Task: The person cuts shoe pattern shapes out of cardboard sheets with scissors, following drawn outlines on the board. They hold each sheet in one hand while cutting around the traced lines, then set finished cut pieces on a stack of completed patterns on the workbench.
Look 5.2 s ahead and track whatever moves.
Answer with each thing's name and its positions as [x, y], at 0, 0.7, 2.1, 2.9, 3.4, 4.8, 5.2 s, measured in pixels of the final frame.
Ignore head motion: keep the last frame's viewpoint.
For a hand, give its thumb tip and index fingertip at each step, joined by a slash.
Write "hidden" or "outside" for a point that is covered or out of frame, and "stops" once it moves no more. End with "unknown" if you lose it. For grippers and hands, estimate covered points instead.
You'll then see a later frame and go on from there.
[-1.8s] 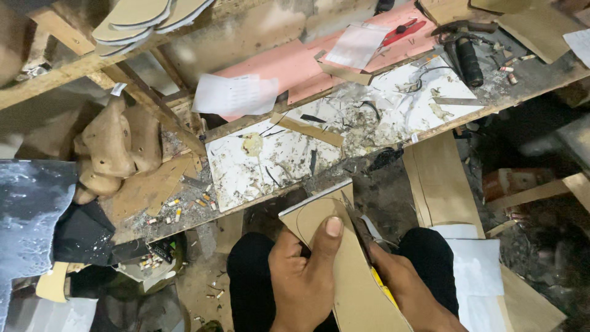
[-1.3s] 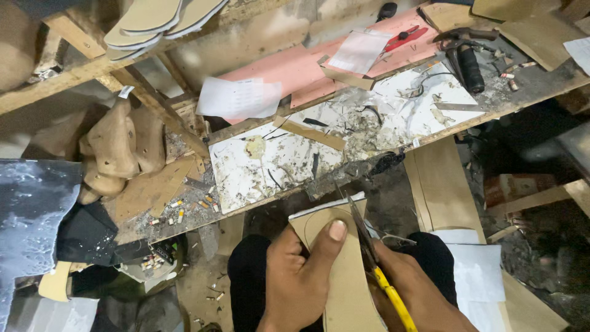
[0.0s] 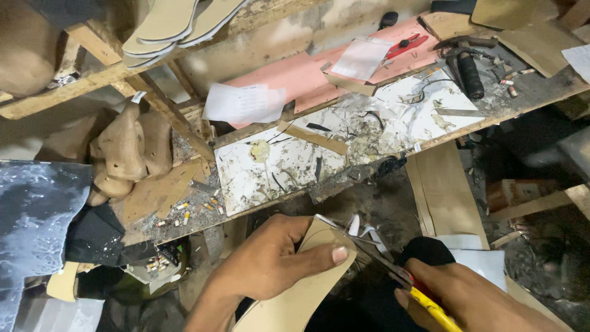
scissors with yellow and red handles: [404, 281] [387, 268] [391, 266] [394, 264] [394, 267] [378, 290] [384, 285]
tan cardboard insole piece: [300, 286] [256, 232] [227, 187] [265, 145] [299, 165] [311, 188] [318, 206]
left hand: [343, 252]/[347, 255] [340, 222]/[308, 186] [342, 216]/[345, 211] [344, 210]/[343, 202] [357, 236]/[361, 232] [332, 223]/[323, 201] [341, 237]/[329, 211]
right hand: [408, 305]/[422, 303] [373, 283]/[368, 258] [375, 284]/[369, 258] [385, 282]/[376, 267] [380, 287]/[377, 275] [362, 310]/[356, 296] [365, 303]/[361, 253]

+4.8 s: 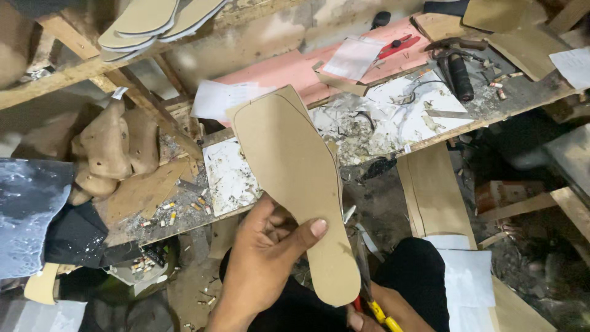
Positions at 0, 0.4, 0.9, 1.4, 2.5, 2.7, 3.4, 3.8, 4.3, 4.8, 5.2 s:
scissors with yellow and red handles: [367, 290] [373, 286] [378, 290] [369, 257] [374, 279] [378, 280] [375, 277] [377, 277] [374, 277] [376, 279] [385, 279]
tan cardboard insole piece: [300, 189] [307, 208] [306, 212] [320, 229] [326, 258] [325, 258] [330, 270] [330, 271] [337, 286] [333, 291] [337, 295]
left hand: [320, 224]/[312, 202] [329, 239]/[318, 212] [332, 237]/[320, 210] [342, 245]/[330, 222] [334, 244]/[319, 218] [331, 246]/[319, 216] [341, 249]/[340, 226] [342, 247]/[340, 223] [341, 241]/[344, 229] [343, 251]/[347, 236] [350, 265]/[355, 249]
right hand: [351, 311]/[345, 297] [354, 304]/[351, 254] [362, 307]/[361, 256] [364, 291]/[351, 247] [371, 294]/[361, 254] [370, 301]/[359, 263] [362, 295]/[356, 246] [369, 300]/[360, 260] [360, 297]/[354, 245] [367, 299]/[355, 261] [374, 303]/[361, 277]

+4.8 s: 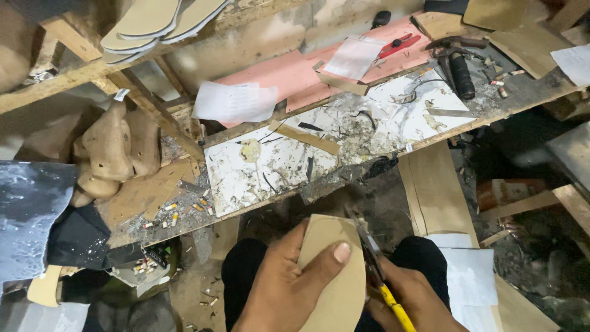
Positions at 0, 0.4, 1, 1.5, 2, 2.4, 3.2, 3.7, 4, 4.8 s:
scissors with yellow and red handles: [379, 279] [388, 278] [412, 286] [390, 263] [371, 239] [375, 246] [386, 265] [398, 252] [378, 276] [386, 262]
tan cardboard insole piece: [336, 290] [340, 294] [332, 298] [257, 242] [254, 212] [245, 202] [252, 171] [279, 181] [313, 249] [333, 272]
left hand: [346, 251]/[349, 235] [353, 264]/[357, 248] [358, 276]/[360, 260] [341, 243]/[327, 193] [327, 207]/[330, 198] [323, 213]/[329, 204] [315, 219]/[319, 211] [330, 236]/[330, 221] [307, 196]/[322, 194] [349, 267]/[351, 253]
right hand: [370, 298]/[357, 260] [377, 302]/[364, 276] [416, 312]/[415, 288] [375, 281]/[371, 258] [350, 249]/[346, 231] [359, 262]/[350, 236] [373, 279]/[375, 272] [377, 266]/[378, 259] [362, 292]/[364, 278] [391, 299]/[410, 232]

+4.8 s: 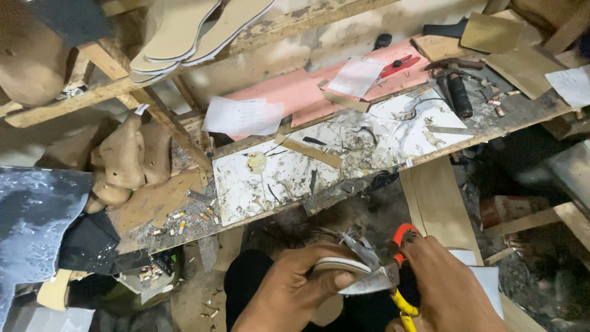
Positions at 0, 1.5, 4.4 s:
scissors with yellow and red handles: [387, 275] [491, 289] [419, 205]
tan cardboard insole piece: [334, 281] hidden [209, 5]
left hand: [349, 277]/[351, 263] [235, 110]/[241, 113] unknown
right hand: [392, 313]/[411, 245] [463, 290]/[478, 303] [397, 203]/[403, 190]

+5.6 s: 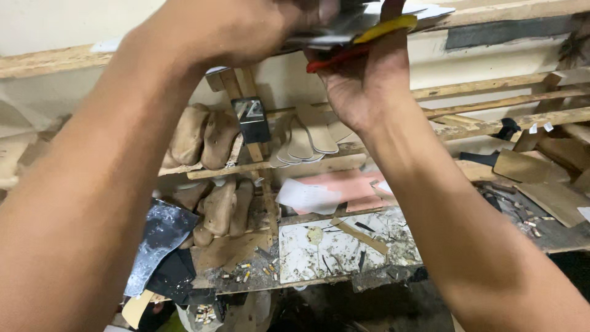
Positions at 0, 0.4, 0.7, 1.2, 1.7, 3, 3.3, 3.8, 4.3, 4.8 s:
scissors with yellow and red handles: [355, 41] [382, 30] [413, 32] hidden hidden hidden outside [500, 315] [549, 281] outside
stack of white-backed sheets: [350, 20] [295, 31] [307, 21] [563, 207] [526, 256] [409, 186] [412, 186] [417, 187] stops
cardboard sheet with traced insole outlines: hidden hidden hidden outside [566, 263] [465, 173] [429, 201] [384, 234] [402, 270] [365, 264]
right hand: outside outside outside/[373, 8] outside outside/[585, 243] outside outside/[478, 323] [457, 309]/[460, 309] [487, 292]/[497, 285] outside

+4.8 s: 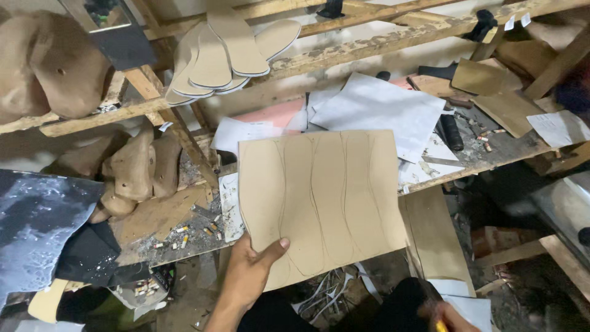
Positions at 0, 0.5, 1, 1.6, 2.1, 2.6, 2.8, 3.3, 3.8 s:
scissors with yellow and red handles: [431, 304] [371, 306] [380, 310] [385, 315] [373, 304] [369, 299] [361, 288] [353, 259] [343, 258]
cardboard sheet with traced insole outlines: [320, 205] [352, 176] [360, 192] [365, 206] [369, 229] [335, 223] [334, 230] [323, 220] [325, 210]
left hand: [285, 241]/[277, 230] [305, 261]/[288, 229] [306, 269]/[295, 237] [307, 276]/[296, 242] [298, 267]/[288, 233] [287, 256]/[282, 229] [283, 244]/[271, 215] [285, 247]/[270, 223] [275, 248]/[261, 226]
right hand: [406, 313]/[412, 281] [339, 312]/[342, 291] [366, 330]/[366, 310] [379, 331]/[372, 306] [366, 330]/[350, 306] [370, 317]/[357, 301] [358, 308]/[350, 289] [354, 297]/[343, 275] [337, 287]/[326, 261]

